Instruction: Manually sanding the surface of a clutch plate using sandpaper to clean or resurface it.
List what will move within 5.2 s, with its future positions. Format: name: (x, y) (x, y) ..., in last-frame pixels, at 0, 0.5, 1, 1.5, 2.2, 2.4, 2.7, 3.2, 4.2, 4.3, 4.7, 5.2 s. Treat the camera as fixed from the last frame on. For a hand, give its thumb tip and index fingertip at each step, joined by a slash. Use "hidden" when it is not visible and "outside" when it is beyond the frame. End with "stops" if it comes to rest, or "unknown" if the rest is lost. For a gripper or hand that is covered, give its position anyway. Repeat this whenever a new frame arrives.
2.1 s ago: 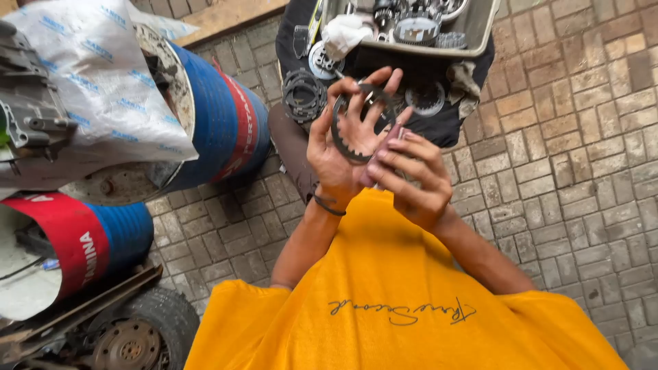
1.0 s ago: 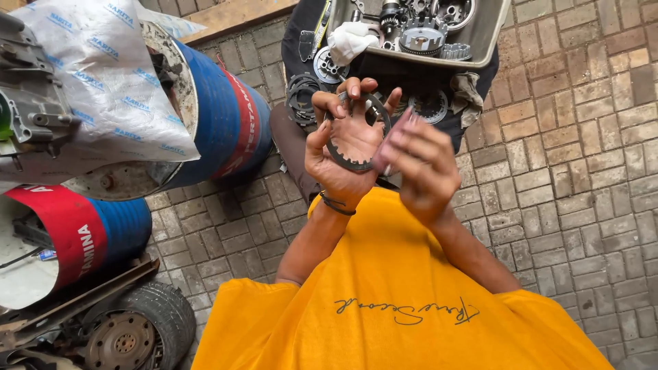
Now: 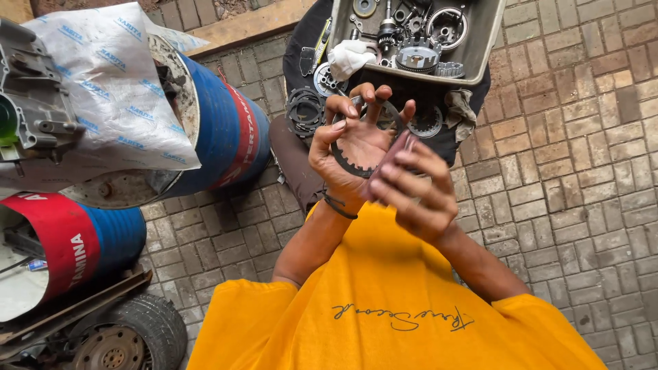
toothed steel clutch plate ring: (367, 137) (353, 123) (368, 133) (370, 142) (369, 140) (367, 141) (371, 139) (367, 139) (368, 138) (370, 139) (360, 135) (357, 131)
folded maroon sandpaper: (389, 166) (425, 147) (394, 171) (380, 194) (406, 165) (409, 163) (410, 158) (402, 169) (399, 166) (402, 162) (449, 125) (400, 156)
left hand: (339, 121)/(349, 119) (318, 105)/(332, 74) (347, 127)/(357, 101) (342, 129)/(361, 111) (350, 126)/(374, 98) (349, 127)/(373, 97) (354, 127)/(382, 98) (348, 129)/(373, 97) (354, 136)/(377, 109) (357, 137)/(380, 110) (337, 128)/(360, 98) (331, 122)/(350, 85)
right hand: (382, 197)/(370, 185) (443, 136)/(437, 127) (396, 165)/(402, 158) (377, 183)/(379, 179) (411, 148)/(411, 155) (413, 145)/(414, 152) (414, 139)/(415, 148) (408, 150)/(407, 159) (395, 155)/(397, 165) (407, 141)/(406, 153) (464, 105)/(457, 114) (404, 142)/(401, 152)

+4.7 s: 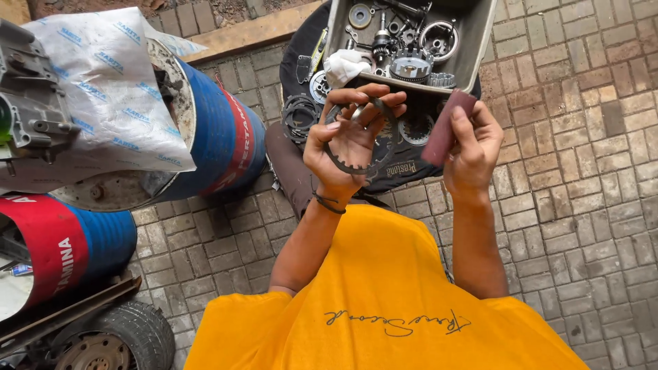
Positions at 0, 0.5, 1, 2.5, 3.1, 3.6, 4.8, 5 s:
folded maroon sandpaper: (447, 127) (399, 157) (396, 157) (381, 175) (411, 156) (436, 124) (407, 124) (404, 126)
left hand: (337, 128)/(360, 98) (331, 122)/(350, 86) (346, 126)/(361, 94) (356, 148)/(363, 88) (312, 107)/(352, 92) (306, 91)/(358, 83) (292, 102)/(357, 93) (293, 102)/(352, 93)
right hand: (463, 107)/(455, 116) (402, 143)/(400, 153) (404, 142)/(403, 158) (383, 166)/(379, 147) (413, 151)/(420, 134) (426, 126)/(444, 111) (388, 151)/(385, 156) (393, 151)/(381, 157)

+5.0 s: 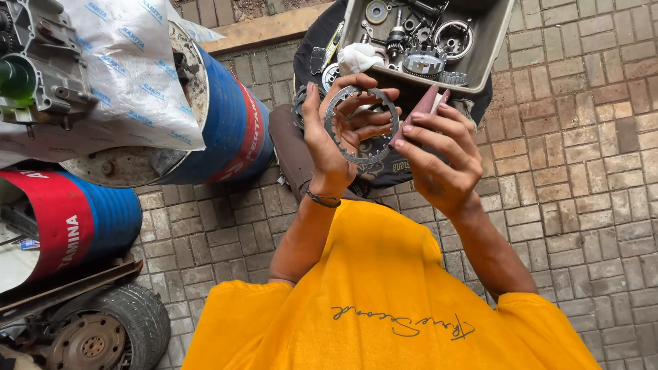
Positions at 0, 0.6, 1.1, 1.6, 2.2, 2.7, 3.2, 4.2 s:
toothed steel clutch plate ring: (361, 124) (362, 121) (360, 123) (363, 123) (368, 126) (377, 126) (372, 128) (370, 117)
folded maroon sandpaper: (418, 116) (405, 131) (408, 126) (413, 122) (409, 134) (417, 132) (410, 137) (441, 130)
left hand: (308, 87)/(367, 82) (308, 96)/(357, 80) (307, 100)/(354, 85) (303, 94)/(356, 83) (330, 98)/(363, 83) (340, 102)/(373, 88) (340, 103)/(370, 91) (332, 91)/(373, 69)
right hand: (405, 141)/(393, 146) (391, 160)/(379, 162) (394, 151)/(382, 151) (401, 147)/(386, 150) (394, 162)/(381, 162) (402, 158)/(385, 157) (401, 160)/(383, 161) (430, 146)/(419, 151)

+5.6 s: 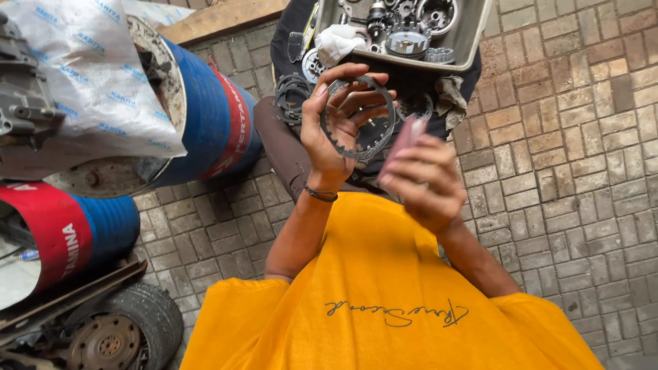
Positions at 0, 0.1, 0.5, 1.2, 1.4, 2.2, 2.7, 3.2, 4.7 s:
folded maroon sandpaper: (403, 150) (429, 131) (430, 118) (420, 118) (418, 123) (411, 123) (402, 129) (407, 129) (429, 131)
left hand: (323, 93)/(357, 71) (322, 92)/(357, 69) (326, 90)/(362, 69) (337, 93)/(372, 72) (336, 93)/(370, 73) (338, 92)/(371, 73) (338, 94)/(369, 75) (332, 93)/(366, 75) (326, 119)/(350, 69)
right hand: (380, 178)/(382, 182) (413, 152)/(415, 159) (413, 137)/(409, 146) (404, 145)/(394, 151) (401, 153)/(389, 156) (397, 153)/(387, 156) (384, 158)/(377, 162) (390, 166)/(381, 163) (420, 133)/(434, 120)

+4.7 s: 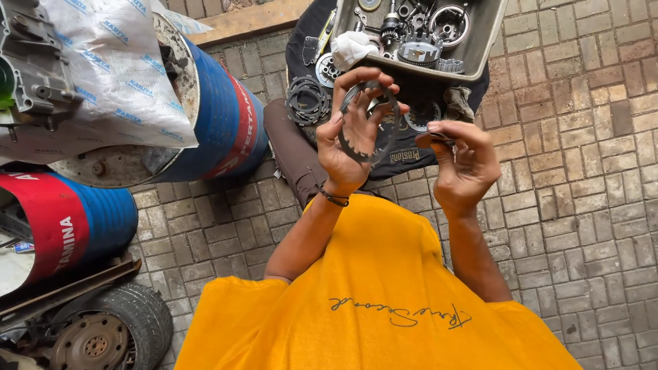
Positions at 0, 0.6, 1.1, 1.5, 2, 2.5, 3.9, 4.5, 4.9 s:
toothed steel clutch plate ring: (367, 121) (374, 128) (372, 130) (371, 130) (376, 125) (374, 122) (370, 115) (352, 121) (356, 126)
folded maroon sandpaper: (440, 138) (421, 131) (427, 124) (408, 148) (388, 164) (436, 136) (441, 144) (410, 130) (390, 140)
left hand: (342, 119)/(369, 73) (343, 115)/(371, 78) (343, 112)/(375, 74) (345, 108)/(380, 72) (347, 102)/(383, 69) (342, 99)/(381, 63) (331, 93)/(367, 59) (323, 106)/(343, 85) (331, 111)/(344, 99)
right hand: (431, 140)/(446, 127) (407, 156)/(394, 155) (418, 151)/(401, 151) (397, 182)/(384, 181) (377, 187)/(371, 189) (422, 157)/(420, 165) (445, 133)/(451, 108) (398, 136)/(403, 130) (379, 165)/(367, 161)

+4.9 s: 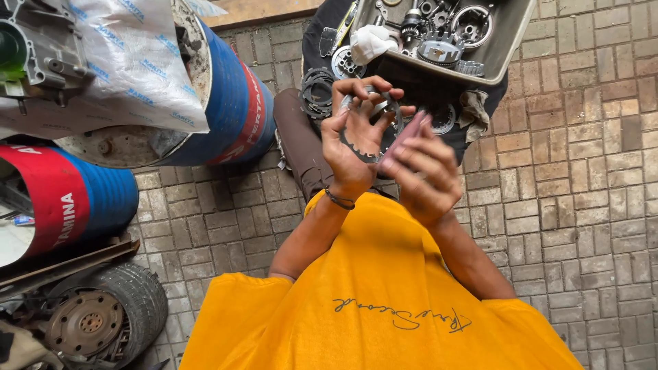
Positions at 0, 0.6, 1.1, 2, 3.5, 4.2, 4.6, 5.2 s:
toothed steel clutch plate ring: (369, 124) (369, 126) (374, 129) (369, 114) (385, 129) (391, 125) (378, 123) (305, 129)
folded maroon sandpaper: (404, 141) (399, 148) (397, 154) (431, 164) (410, 157) (408, 160) (465, 108) (407, 143)
left hand: (344, 108)/(357, 96) (343, 108)/(351, 101) (343, 108)/(353, 104) (336, 107)/(348, 86) (354, 114)/(383, 93) (365, 102)/(396, 83) (346, 98)/(382, 78) (271, 118)/(299, 86)
right hand: (391, 166)/(379, 162) (397, 170)/(378, 168) (397, 176)/(375, 177) (442, 145)/(444, 133) (391, 183)/(391, 180) (394, 190)/(390, 190) (450, 115)/(442, 120) (411, 117)/(417, 108)

